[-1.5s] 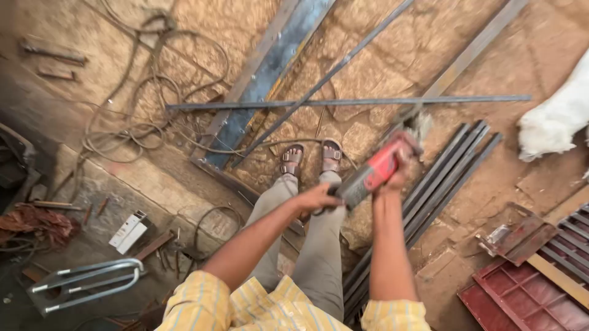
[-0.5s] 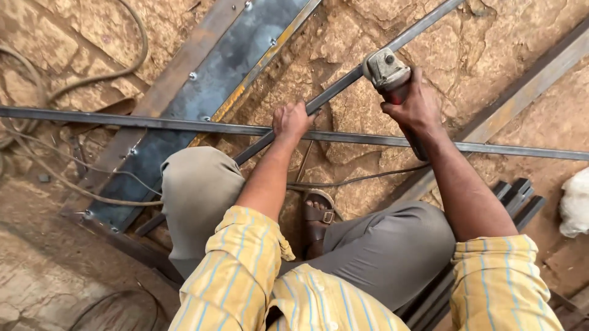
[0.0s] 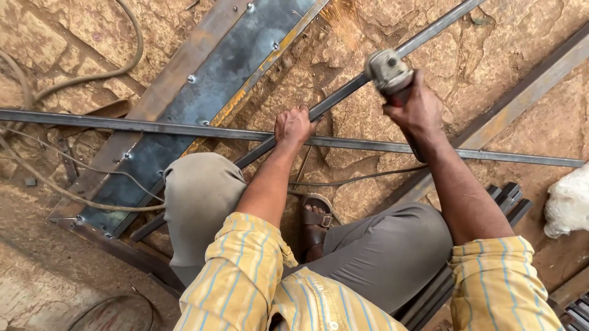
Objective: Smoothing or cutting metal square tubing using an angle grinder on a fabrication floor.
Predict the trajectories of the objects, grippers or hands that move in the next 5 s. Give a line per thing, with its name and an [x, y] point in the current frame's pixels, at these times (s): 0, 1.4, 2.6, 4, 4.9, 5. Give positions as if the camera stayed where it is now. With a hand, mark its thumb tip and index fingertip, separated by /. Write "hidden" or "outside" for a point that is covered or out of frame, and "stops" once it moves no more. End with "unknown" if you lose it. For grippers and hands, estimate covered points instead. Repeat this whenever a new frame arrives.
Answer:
red and grey angle grinder: [397, 93] [399, 104] [402, 111] stops
long welded square steel tube: [339, 95] [336, 82] [335, 86] [341, 85] stops
left hand: [317, 124]/[301, 113] [307, 112]/[301, 109] [308, 112]/[305, 105] [310, 113]/[308, 103] [316, 113]/[311, 99] [312, 114]/[310, 106]
right hand: [386, 109]/[418, 70] [387, 117]/[412, 76] [387, 119]/[414, 80] [392, 122]/[421, 84] stops

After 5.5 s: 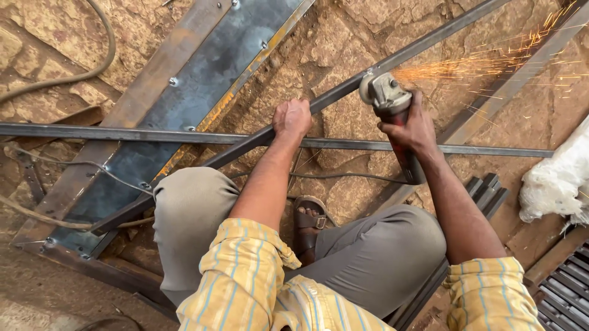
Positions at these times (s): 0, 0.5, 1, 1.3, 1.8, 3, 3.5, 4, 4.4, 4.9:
red and grey angle grinder: [394, 116] [395, 116] [391, 119] [403, 120] [402, 100] [399, 96] [397, 96] [400, 98] [403, 105] [430, 108]
left hand: [301, 113]/[300, 108] [302, 116]/[295, 108] [303, 114]/[299, 106] [299, 111]/[296, 101] [316, 115]/[303, 98] [312, 114]/[300, 105] [312, 115]/[301, 104] [314, 116]/[301, 105] [314, 113]/[302, 101] [313, 102]/[298, 91]
right hand: [383, 128]/[410, 93] [384, 127]/[410, 92] [382, 127]/[408, 93] [393, 127]/[420, 95] [390, 114]/[417, 75] [390, 106]/[416, 68] [388, 108]/[414, 68] [393, 109]/[419, 73] [394, 116]/[422, 78] [410, 108]/[454, 81]

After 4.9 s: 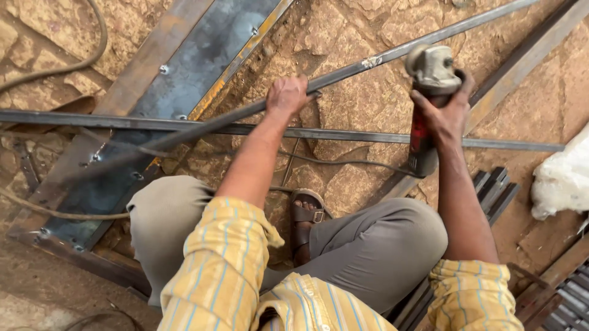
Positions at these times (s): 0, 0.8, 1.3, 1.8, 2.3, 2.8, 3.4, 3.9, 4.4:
red and grey angle grinder: [431, 99] [416, 118] [406, 110] [406, 111] [402, 110] [404, 112] stops
long welded square steel tube: [338, 74] [345, 73] [346, 75] [347, 78] [346, 77] [348, 78] stops
left hand: [313, 97]/[299, 86] [302, 68]/[294, 61] [299, 70]/[293, 66] [299, 74]/[296, 70] [303, 74]/[299, 68] [303, 76]/[299, 71] stops
right hand: [410, 100]/[456, 71] [399, 120]/[438, 95] [390, 114]/[424, 84] [393, 114]/[425, 85] [390, 114]/[422, 84] [394, 117]/[425, 91] [395, 115]/[426, 88] stops

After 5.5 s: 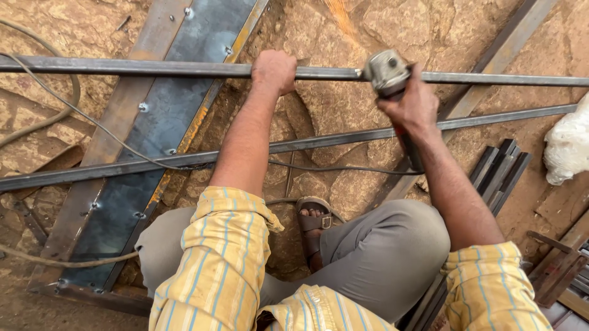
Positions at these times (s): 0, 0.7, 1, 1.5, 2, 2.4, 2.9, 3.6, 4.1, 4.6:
red and grey angle grinder: [394, 96] [392, 95] [396, 98] [394, 91] [388, 89] [381, 92] [384, 92] [382, 93] [378, 89] [382, 88]
long welded square steel tube: [329, 74] [329, 73] [324, 72] [321, 74] [316, 76] stops
left hand: [285, 82]/[281, 74] [286, 75]/[282, 71] [280, 80]/[272, 71] [272, 64]/[269, 71] [271, 60]/[265, 66] [271, 66]/[267, 71] stops
right hand: [381, 102]/[411, 69] [383, 99]/[412, 67] [383, 102]/[412, 72] [382, 97]/[411, 66] [376, 97]/[404, 63] [373, 100]/[398, 63] stops

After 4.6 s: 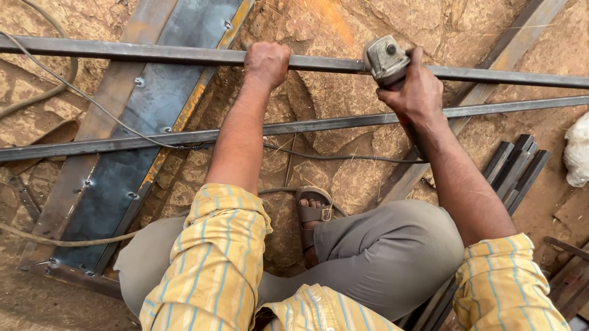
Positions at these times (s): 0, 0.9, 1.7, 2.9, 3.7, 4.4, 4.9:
red and grey angle grinder: [394, 83] [396, 81] [395, 83] [398, 83] [400, 88] [400, 82] [411, 85]
left hand: [283, 62]/[277, 61] [283, 59]/[279, 60] [284, 56]/[280, 60] [285, 59]/[280, 60] [285, 62]/[279, 60] [287, 61]/[281, 61] [278, 74]/[271, 63]
right hand: [383, 93]/[411, 57] [385, 90]/[413, 53] [388, 89]/[416, 51] [388, 92]/[417, 54] [390, 96]/[421, 57] [388, 91]/[416, 56] [399, 90]/[427, 57]

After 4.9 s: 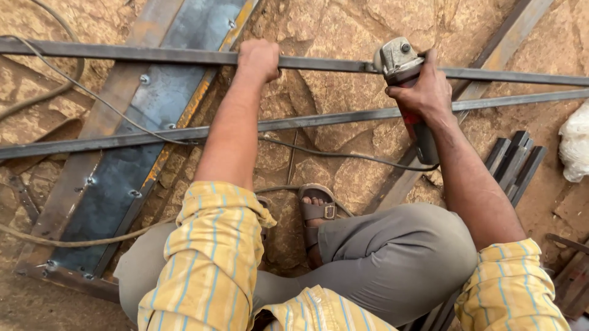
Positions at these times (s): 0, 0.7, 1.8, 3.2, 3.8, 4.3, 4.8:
red and grey angle grinder: [406, 85] [391, 88] [389, 82] [392, 87] [394, 83] stops
left hand: [274, 75]/[267, 64] [271, 75]/[264, 69] [272, 69]/[265, 69] [273, 72]/[268, 66] [274, 71]/[270, 65] [272, 70]/[268, 68] [290, 80]/[275, 61]
right hand: [394, 91]/[422, 58] [381, 97]/[407, 58] [380, 93]/[407, 50] [384, 96]/[410, 58] stops

